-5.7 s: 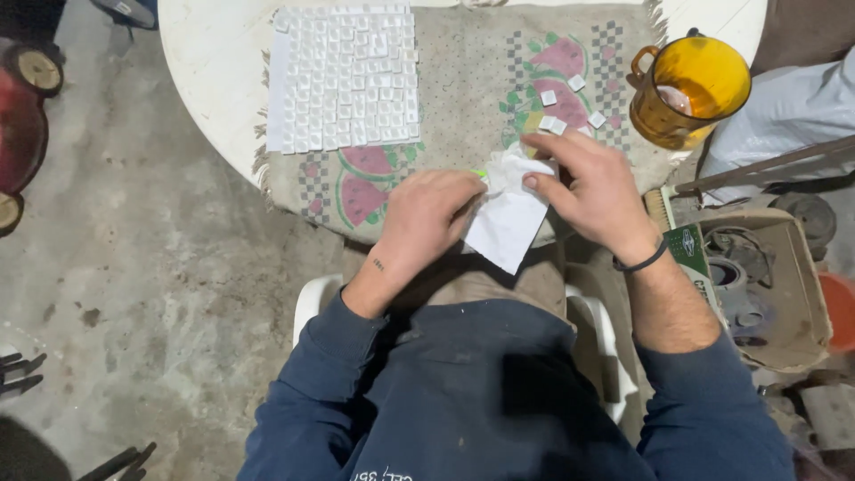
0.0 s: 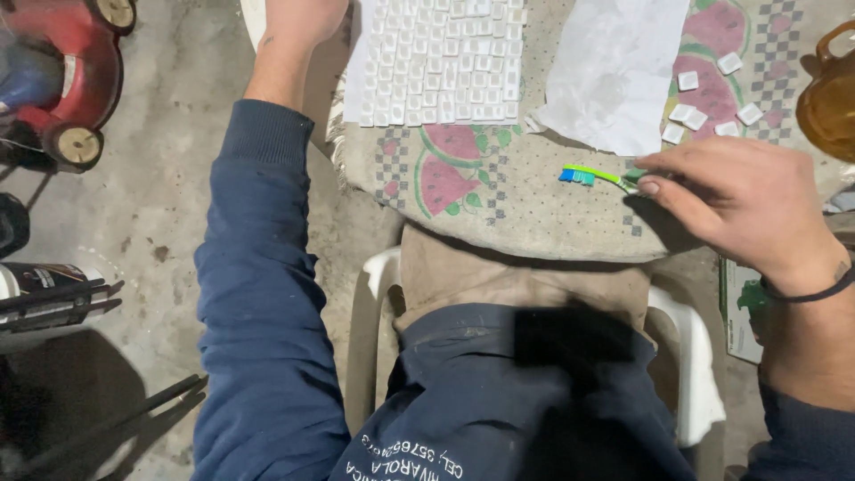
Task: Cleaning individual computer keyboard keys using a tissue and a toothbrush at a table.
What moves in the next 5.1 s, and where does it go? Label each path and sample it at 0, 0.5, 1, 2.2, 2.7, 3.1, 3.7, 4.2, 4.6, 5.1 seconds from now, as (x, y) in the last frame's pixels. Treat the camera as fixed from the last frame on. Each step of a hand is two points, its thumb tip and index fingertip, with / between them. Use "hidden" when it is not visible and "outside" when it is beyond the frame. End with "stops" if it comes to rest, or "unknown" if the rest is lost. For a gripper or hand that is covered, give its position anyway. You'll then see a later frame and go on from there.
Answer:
white paper tissue: (615, 69) (583, 66) (630, 25) (584, 45) stops
green and white toothbrush: (625, 182) (662, 199) (662, 199) (662, 199) (662, 199) (638, 191) outside outside outside outside
white keycap: (681, 114) (681, 114) (681, 114) (600, 216) (598, 235) (560, 238) (546, 224) (565, 223) (554, 219) (549, 218)
right hand: (644, 183)/(645, 162) (614, 67)/(618, 59) (671, 57)/(696, 35) (606, 229)/(620, 209) (594, 257)/(602, 252) (638, 205)/(646, 187) outside outside outside outside

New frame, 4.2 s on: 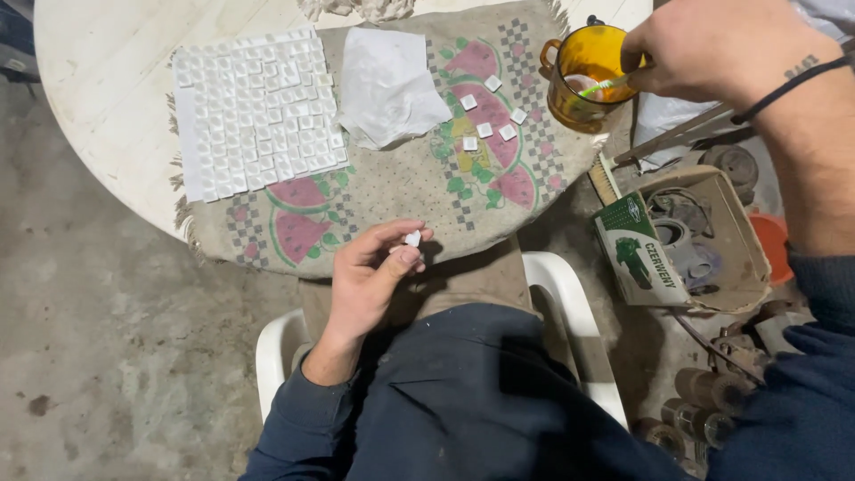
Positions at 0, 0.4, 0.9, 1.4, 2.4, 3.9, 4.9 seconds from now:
green and white toothbrush: (615, 83) (602, 67) (621, 71) (527, 179) (495, 235) (486, 247) (485, 257)
white keycap: (413, 238) (406, 237) (400, 238) (415, 205) (435, 221) (426, 245) (427, 245)
left hand: (411, 251)/(416, 226) (404, 250)/(410, 229) (400, 249)/(398, 229) (411, 214)/(415, 190) (435, 235)/(435, 209) (425, 257)/(417, 231) (442, 260)/(437, 237)
right hand: (639, 82)/(635, 59) (628, 74)/(624, 54) (645, 61)/(643, 44) (555, 198)/(554, 175) (501, 248)/(503, 232) (483, 268)/(485, 249) (490, 264)/(493, 248)

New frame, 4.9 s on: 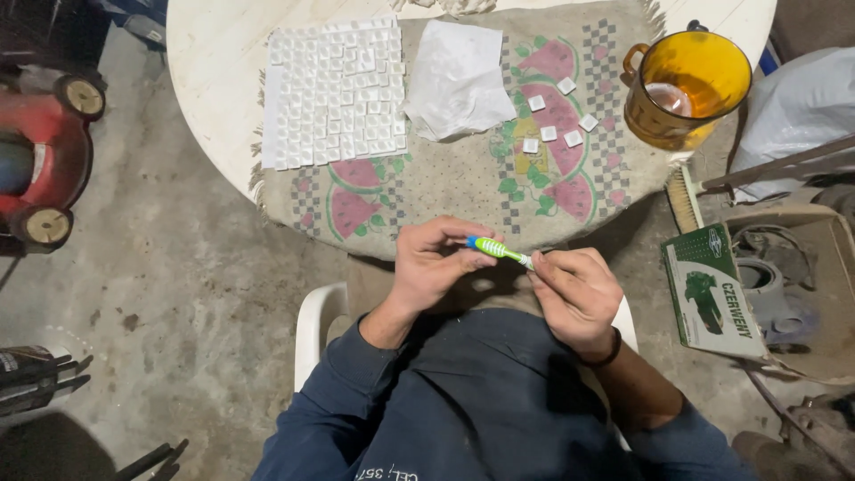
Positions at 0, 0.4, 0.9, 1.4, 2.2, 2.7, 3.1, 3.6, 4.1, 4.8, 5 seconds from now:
green and white toothbrush: (526, 261) (542, 254) (532, 251) (522, 255) (508, 259) (514, 254) (515, 248) (511, 249) (518, 247) (515, 250) (527, 246)
white keycap: (471, 238) (471, 238) (473, 233) hidden hidden (461, 222) (468, 216) (458, 210) (474, 222) (477, 238) (479, 243)
left hand: (485, 256)/(483, 233) (475, 254)/(473, 229) (466, 238)/(476, 218) (464, 233)/(477, 223) (463, 243)/(480, 212) (458, 230)/(473, 210) (466, 224)/(481, 203) (463, 223)/(472, 195) (471, 229)/(483, 200) (474, 258)/(479, 203) (471, 254)/(477, 203)
right hand: (534, 269)/(539, 253) (549, 266)/(553, 251) (537, 264)/(540, 248) (529, 269)/(532, 248) (517, 275)/(517, 252) (518, 269)/(521, 248) (521, 265)/(525, 242) (520, 265)/(521, 244) (524, 264)/(527, 243) (553, 262)/(529, 240) (560, 255)/(538, 236)

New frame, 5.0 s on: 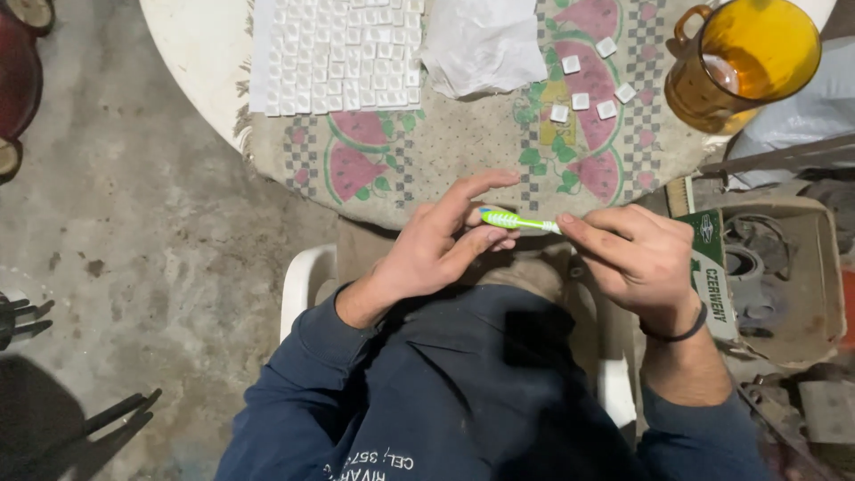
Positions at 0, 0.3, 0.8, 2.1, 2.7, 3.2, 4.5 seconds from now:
white paper tissue: (482, 43) (482, 43) (482, 43) (482, 43) (482, 43) (487, 72) (497, 272)
green and white toothbrush: (552, 227) (592, 224) (557, 226) (561, 223) (507, 135) (567, 161) (567, 161)
white keycap: (500, 220) (501, 227) (483, 210) (486, 211) (396, 189) (395, 172) hidden
left hand: (493, 232)/(507, 176) (491, 232)/(501, 211) (484, 225)/(485, 206) (485, 222)/(490, 204) (392, 201)/(394, 183) (391, 183)/(389, 163) (478, 250)/(482, 227)
right hand: (585, 240)/(567, 218) (600, 234)/(600, 217) (571, 245)/(564, 221) (599, 241)/(586, 217) (502, 131)/(505, 96) (500, 97)/(505, 83) (489, 250)/(514, 214)

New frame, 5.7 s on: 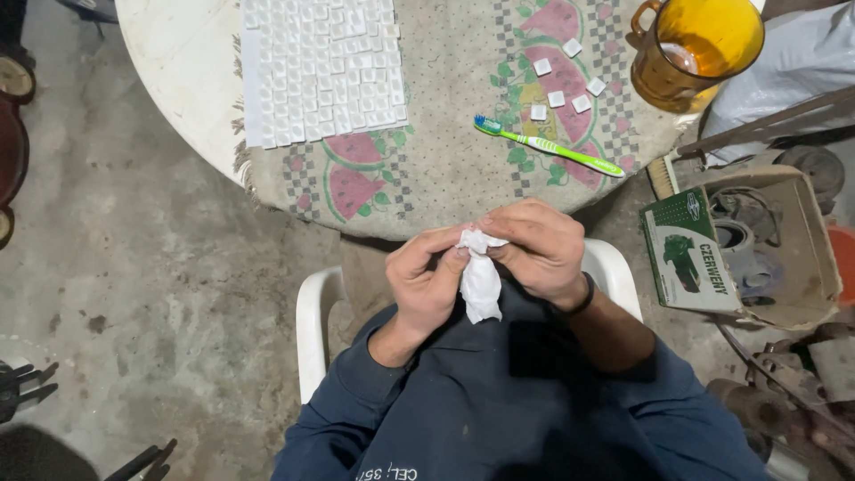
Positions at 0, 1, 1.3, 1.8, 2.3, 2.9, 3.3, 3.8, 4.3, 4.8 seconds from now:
white paper tissue: (480, 274) (482, 282) (476, 266) (476, 254) (470, 250) (479, 262) (476, 254) (477, 246) (477, 251) (450, 261)
left hand: (463, 244)/(462, 231) (467, 256)/(464, 245) (461, 240)/(460, 213) (477, 253)/(471, 204) (473, 250)/(472, 207) (487, 254)/(481, 208) (475, 243)/(473, 207) (472, 240)/(468, 218) (465, 239)/(463, 215) (434, 251)/(435, 230)
right hand: (483, 244)/(490, 221) (485, 258)/(502, 248) (499, 240)/(508, 230) (514, 222)/(518, 208) (506, 227)/(507, 213) (500, 213)/(510, 207) (482, 247)/(483, 234) (491, 239)/(500, 214) (529, 231)/(514, 209) (542, 214)/(520, 200)

